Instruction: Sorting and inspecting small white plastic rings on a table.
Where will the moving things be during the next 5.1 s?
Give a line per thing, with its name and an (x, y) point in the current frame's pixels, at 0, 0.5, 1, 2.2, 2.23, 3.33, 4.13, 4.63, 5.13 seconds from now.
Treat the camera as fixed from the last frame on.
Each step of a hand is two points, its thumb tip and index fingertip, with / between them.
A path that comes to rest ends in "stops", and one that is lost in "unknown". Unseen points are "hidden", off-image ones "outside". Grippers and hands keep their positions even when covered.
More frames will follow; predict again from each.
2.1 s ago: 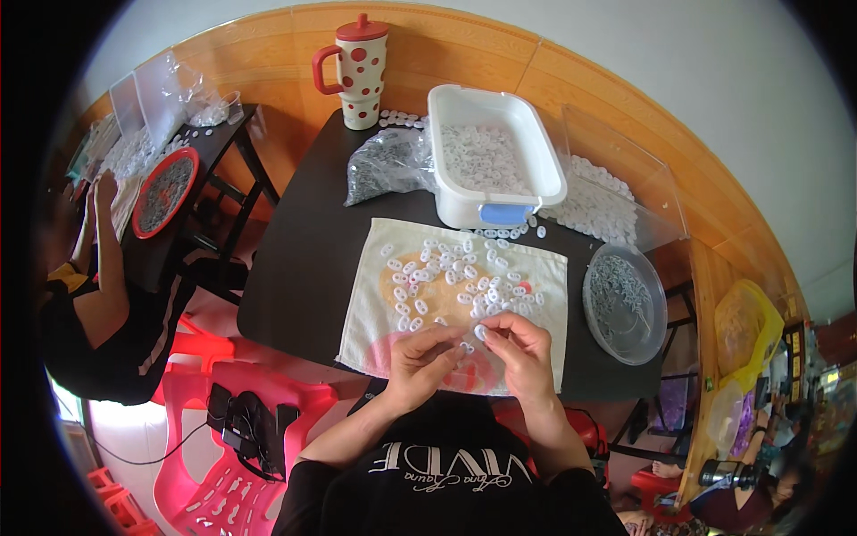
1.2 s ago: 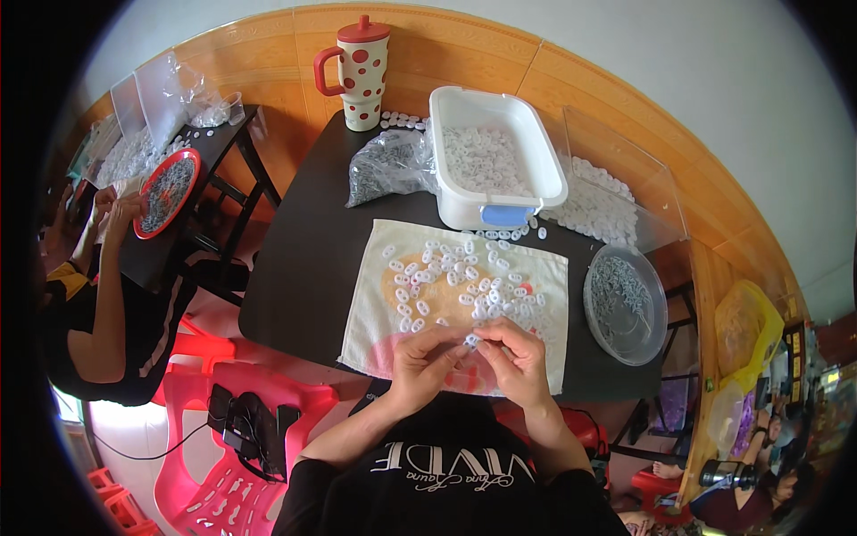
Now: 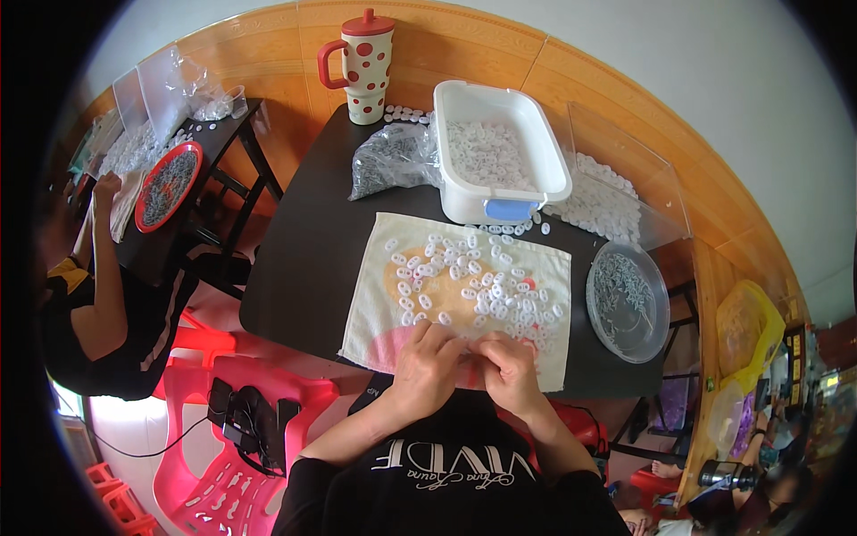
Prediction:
right hand: (483, 355)/(474, 351) (479, 370)/(473, 361) (478, 377)/(473, 365) (487, 340)/(477, 330) (485, 343)/(475, 332) (462, 331)/(463, 324) (486, 337)/(487, 337) (483, 338)/(483, 343) (472, 343)/(478, 345)

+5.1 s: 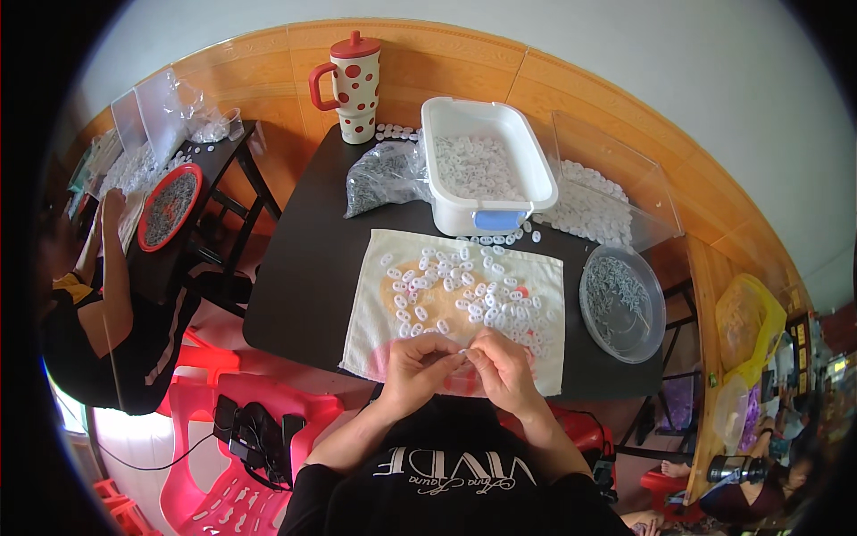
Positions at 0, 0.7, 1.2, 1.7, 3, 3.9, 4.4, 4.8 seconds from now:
left hand: (459, 358)/(461, 354) (461, 362)/(466, 357) (464, 363)/(468, 358) (465, 364)/(466, 361) (463, 362)/(467, 358) (443, 353)/(446, 347) (464, 355)/(462, 340) (467, 361)/(469, 331)
right hand: (468, 350)/(473, 352) (480, 348)/(484, 347) (483, 351)/(485, 351) (481, 353)/(480, 353) (480, 356)/(477, 350) (493, 348)/(481, 336) (496, 336)/(495, 329) (487, 343)/(487, 334)

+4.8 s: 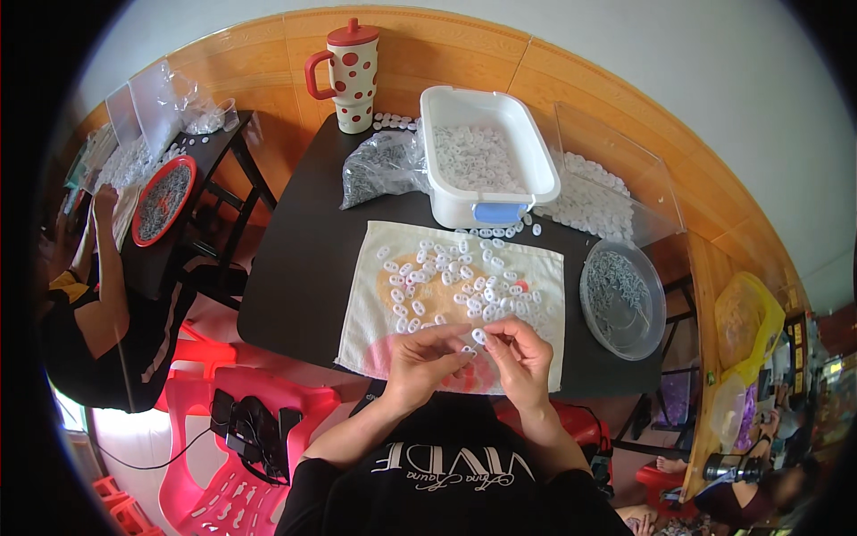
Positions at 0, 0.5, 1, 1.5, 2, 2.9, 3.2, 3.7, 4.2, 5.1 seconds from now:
left hand: (465, 358)/(467, 327) (452, 356)/(454, 331) (451, 356)/(456, 339) (457, 359)/(465, 341) (457, 359)/(463, 340) (456, 360)/(457, 342) (456, 357)/(458, 350) (462, 363)/(457, 360) (464, 363)/(460, 347) (455, 360)/(465, 347)
right hand: (486, 340)/(486, 330) (487, 347)/(480, 343) (487, 352)/(479, 341) (484, 339)/(480, 332) (477, 340)/(477, 335) (473, 348)/(473, 343) (477, 345)/(476, 341) (479, 345)/(478, 342) (477, 348)/(478, 345) (483, 356)/(474, 355)

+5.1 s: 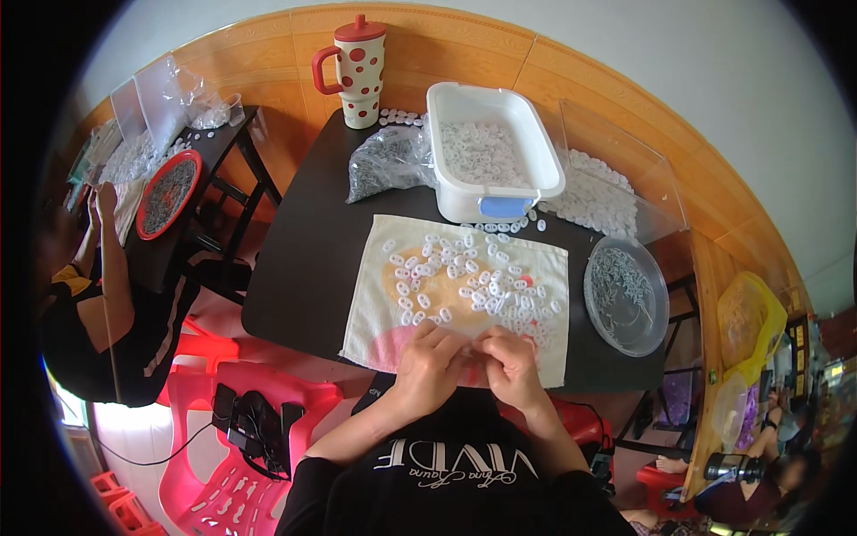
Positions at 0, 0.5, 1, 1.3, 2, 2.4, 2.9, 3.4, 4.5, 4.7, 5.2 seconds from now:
white oval plastic ring: hidden hidden hidden hidden hidden (470, 351) (464, 355) (645, 145) hidden hidden hidden
left hand: (460, 354)/(469, 340) (458, 356)/(468, 348) (452, 363)/(465, 353) (443, 374)/(460, 361) (445, 377)/(456, 366) (458, 363)/(469, 341) (459, 359)/(470, 340) (452, 352)/(456, 323) (452, 359)/(455, 347) (452, 359)/(455, 347) (453, 349)/(459, 343)
right hand: (487, 351)/(478, 349) (484, 360)/(480, 357) (476, 361)/(484, 367) (475, 370)/(486, 377) (478, 382)/(483, 379) (480, 357)/(480, 354) (473, 355)/(473, 354) (659, 158)/(656, 158) (476, 289)/(469, 282) (475, 290)/(469, 280) (473, 348)/(473, 344)

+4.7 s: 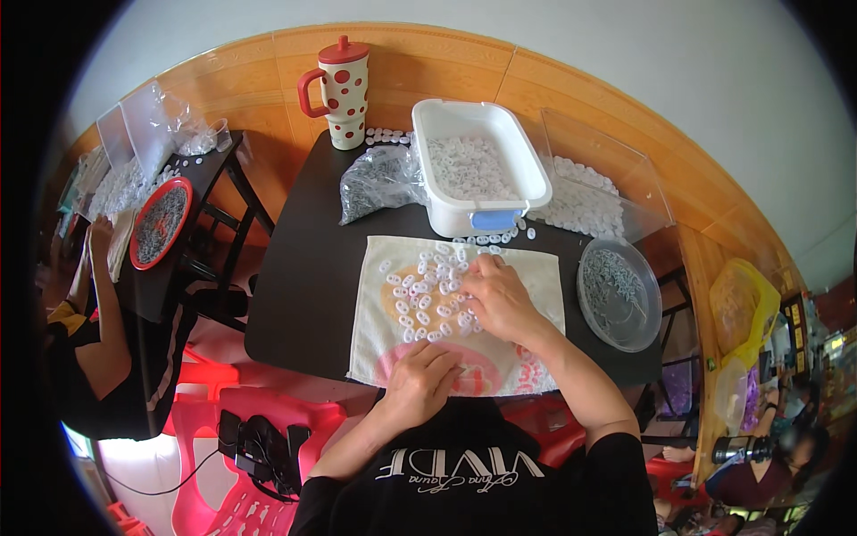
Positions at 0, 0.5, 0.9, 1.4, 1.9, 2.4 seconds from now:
left hand: (455, 369)/(457, 358) (456, 359)/(461, 353) (456, 359)/(456, 359) (456, 351)/(458, 336) (455, 351)/(457, 335) (467, 359)/(472, 346)
right hand: (472, 301)/(465, 292) (475, 357)/(475, 354) (482, 293)/(477, 286) (484, 358)/(479, 354) (493, 356)/(488, 343) (494, 358)/(487, 344)

